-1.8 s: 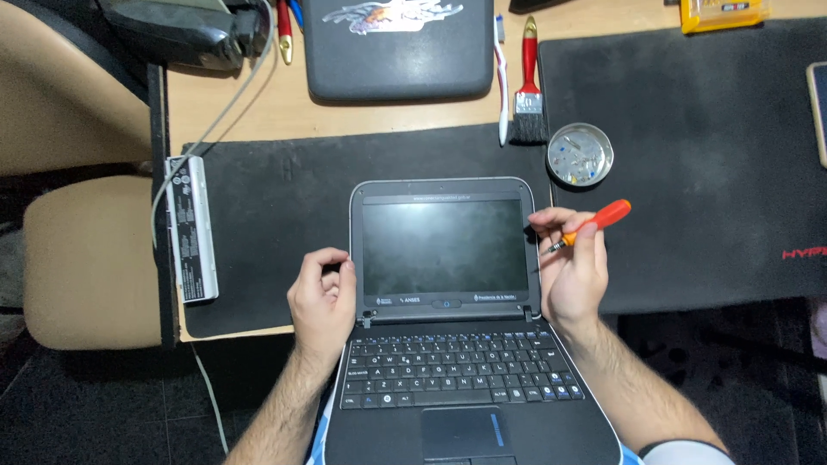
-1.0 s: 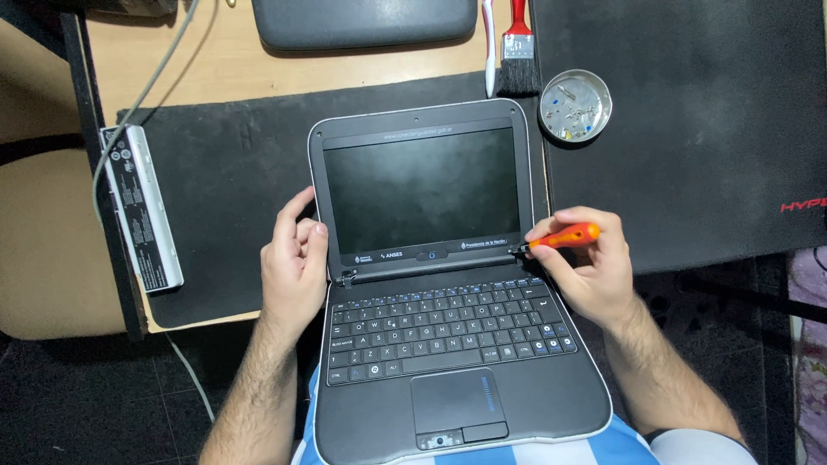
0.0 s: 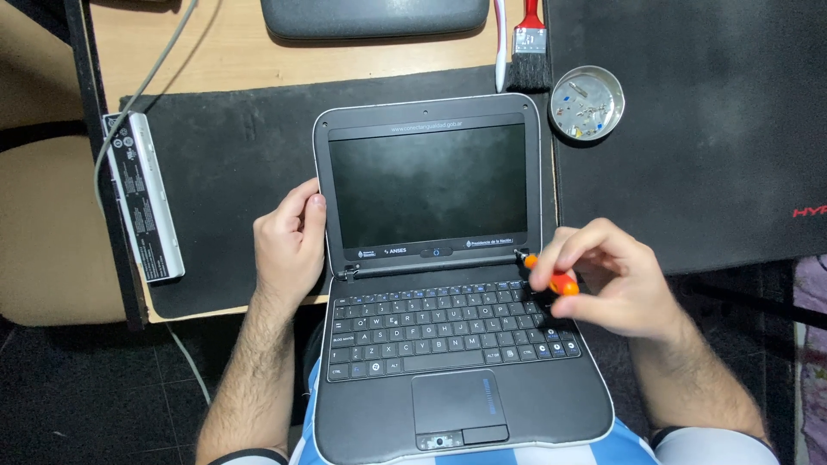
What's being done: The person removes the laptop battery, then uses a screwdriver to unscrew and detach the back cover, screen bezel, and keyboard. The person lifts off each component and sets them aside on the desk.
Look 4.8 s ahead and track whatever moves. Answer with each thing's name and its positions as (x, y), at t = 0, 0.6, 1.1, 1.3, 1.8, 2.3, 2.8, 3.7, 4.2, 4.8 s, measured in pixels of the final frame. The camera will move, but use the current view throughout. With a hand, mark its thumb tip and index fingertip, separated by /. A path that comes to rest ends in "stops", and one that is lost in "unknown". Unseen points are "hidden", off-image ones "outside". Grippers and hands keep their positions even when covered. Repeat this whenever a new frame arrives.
orange-handled screwdriver: (553, 276) (550, 270) (549, 268) (556, 268) (553, 258) (556, 270) (581, 249) (555, 255) (569, 236) (586, 230)
right hand: (543, 312)/(555, 268) (582, 281)/(549, 235) (568, 281)/(541, 270) (573, 304)/(563, 261) (578, 263)/(538, 245) (536, 287)/(545, 263) (569, 256)/(557, 235) (569, 267)/(529, 239) (556, 242)/(551, 212) (588, 234)/(580, 212)

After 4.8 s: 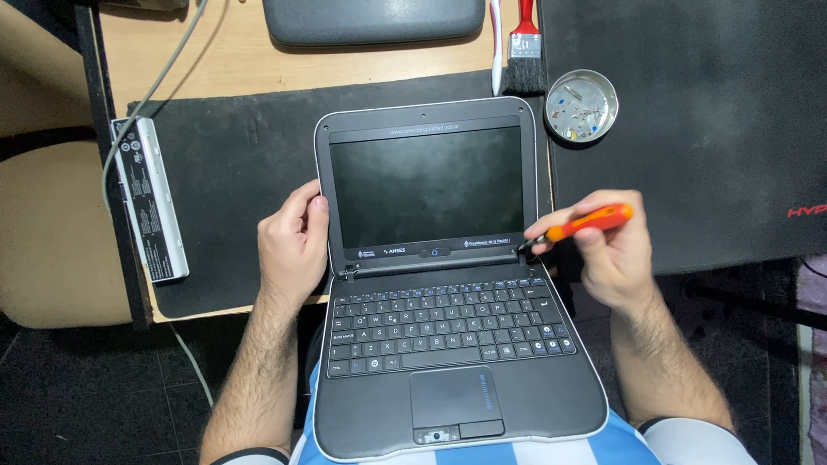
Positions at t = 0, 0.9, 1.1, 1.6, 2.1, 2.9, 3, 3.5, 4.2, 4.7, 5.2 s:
small black laptop: (437, 274) (452, 271) stops
orange-handled screwdriver: (583, 225) (434, 213) (372, 246) (372, 266) (369, 284) (363, 270) (358, 271) (372, 263) (371, 262) (362, 256) (373, 265)
left hand: (313, 201)/(324, 185) (336, 228)/(336, 190) (348, 265)/(344, 211) (354, 268)/(349, 208) (353, 269)/(348, 205) (352, 268)/(347, 203) (350, 268)/(346, 203) (351, 269)/(347, 204) (350, 268)/(346, 203) (351, 265)/(348, 201) (343, 255)/(346, 197)
right hand: (585, 228)/(578, 208) (423, 234)/(416, 196) (372, 256)/(357, 231) (370, 270)/(360, 258) (356, 308)/(344, 291) (367, 284)/(349, 281) (366, 275)/(337, 266) (370, 282)/(364, 263) (369, 279)/(361, 266) (373, 259)/(349, 260) (372, 287)/(369, 261)

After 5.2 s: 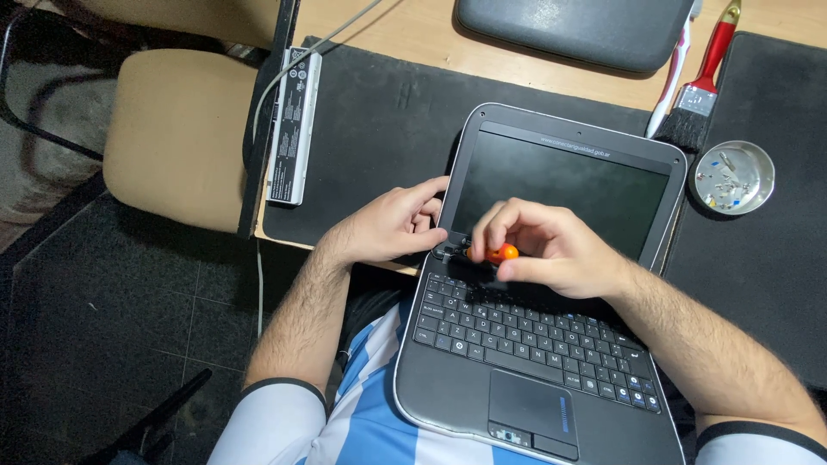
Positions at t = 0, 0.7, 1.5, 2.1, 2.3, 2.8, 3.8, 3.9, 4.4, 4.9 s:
small black laptop: (543, 284) (542, 285) (542, 284) (542, 284) (542, 288) (530, 286) (527, 283) (526, 285) (524, 283) (543, 254)
orange-handled screwdriver: (498, 253) (495, 241) (500, 236) (509, 230) (547, 236) (811, 217) (818, 205) (823, 206) (797, 249) (769, 260)
laptop keyboard: (535, 341) (535, 341) (535, 341) (535, 341) (535, 341) (535, 341) (535, 341) (535, 341) (535, 341) (544, 308)
left hand: (440, 233)/(460, 181) (440, 235)/(460, 182) (441, 234)/(460, 182) (440, 235)/(459, 182) (440, 234)/(460, 181) (446, 229)/(461, 191) (450, 218)/(466, 191) (450, 218)/(466, 191) (454, 220)/(465, 174) (439, 180)/(449, 150)
right hand: (492, 273)/(491, 249) (491, 254)/(480, 242) (493, 251)/(476, 244) (504, 240)/(488, 239) (559, 237)/(539, 232) (774, 198)/(781, 198) (793, 195)/(789, 195) (797, 193)/(792, 195) (799, 252)/(746, 241) (768, 262)/(723, 254)

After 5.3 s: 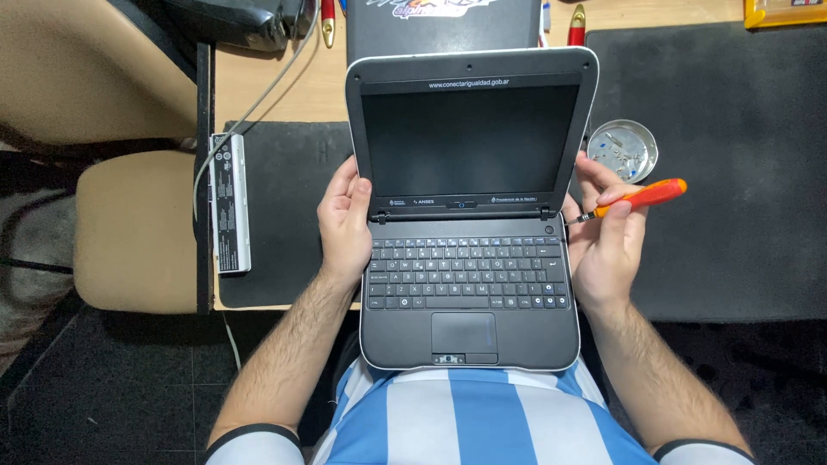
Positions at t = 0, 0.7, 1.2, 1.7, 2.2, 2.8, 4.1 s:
small black laptop: (465, 222) (463, 199) stops
orange-handled screwdriver: (634, 200) (615, 188) (616, 191) (575, 208) (616, 242) (596, 236) (458, 201)
laptop keyboard: (467, 273) (464, 248) (460, 242) (459, 244) (468, 264) (462, 290) (466, 292)
left hand: (354, 179)/(356, 153) (353, 157)/(352, 128) (353, 165)/(329, 134) (427, 251)/(394, 207) (398, 268)/(401, 262) (429, 323)/(415, 285) (451, 329)/(434, 269)
right hand: (633, 204)/(603, 203) (609, 193)/(584, 195) (597, 194)/(576, 205) (533, 230)/(553, 207) (559, 267)/(591, 254) (591, 248)/(581, 246) (442, 216)/(450, 187)

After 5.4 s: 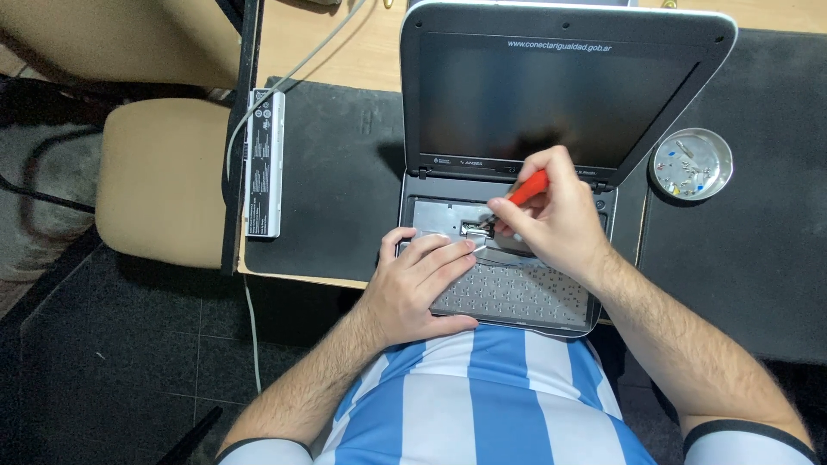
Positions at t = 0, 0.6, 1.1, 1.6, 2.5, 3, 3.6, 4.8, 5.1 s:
orange-handled screwdriver: (523, 192) (532, 203) (536, 197) (606, 212) (646, 217) (688, 244) (654, 241) (645, 223) (621, 221)
laptop keyboard: (501, 288) (501, 289) (501, 289) (500, 301) (346, 193) (346, 200) stops
left hand: (483, 324)/(474, 261) (482, 325)/(474, 261) (482, 326)/(475, 266) (472, 329)/(473, 269) (382, 235)/(322, 197) (444, 235)/(421, 197) (451, 232)/(432, 193) stops
right hand: (497, 207)/(515, 176) (510, 213)/(531, 183) (506, 206)/(527, 178) (573, 213)/(612, 185) (621, 219)/(640, 176) (663, 239)/(701, 231) (627, 234)/(653, 222) (626, 219)/(649, 203) (609, 222)/(618, 200)

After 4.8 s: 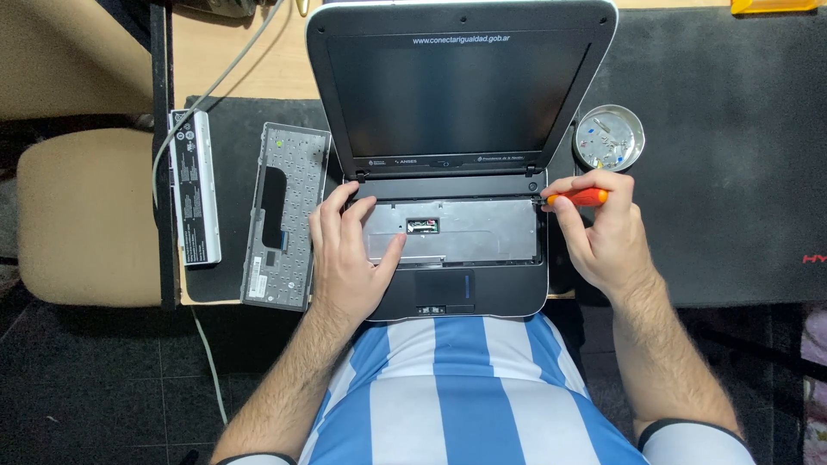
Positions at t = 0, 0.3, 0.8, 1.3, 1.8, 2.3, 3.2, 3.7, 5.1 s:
orange-handled screwdriver: (576, 199) (554, 200) (592, 214) (599, 217) (599, 214) (596, 210) (595, 212) (588, 240) (556, 247)
silver metal cover plate: (448, 231) (448, 231) (448, 231) (450, 233) (451, 231) (451, 232) (422, 234) (416, 238) (284, 212)
left hand: (399, 234)/(375, 200) (402, 236)/(377, 202) (409, 247)/(404, 239) (426, 243)/(403, 233) (423, 245)/(399, 232) (425, 247)/(401, 233) (407, 275)/(390, 228) (398, 287)/(382, 227) (262, 258)/(254, 230)
right hand: (559, 197)/(577, 179) (545, 202)/(548, 180) (582, 206)/(605, 195) (589, 208)/(613, 197) (590, 204)/(612, 194) (587, 202)/(607, 192) (588, 202)/(611, 192) (578, 222)/(590, 237) (424, 240)/(416, 191)

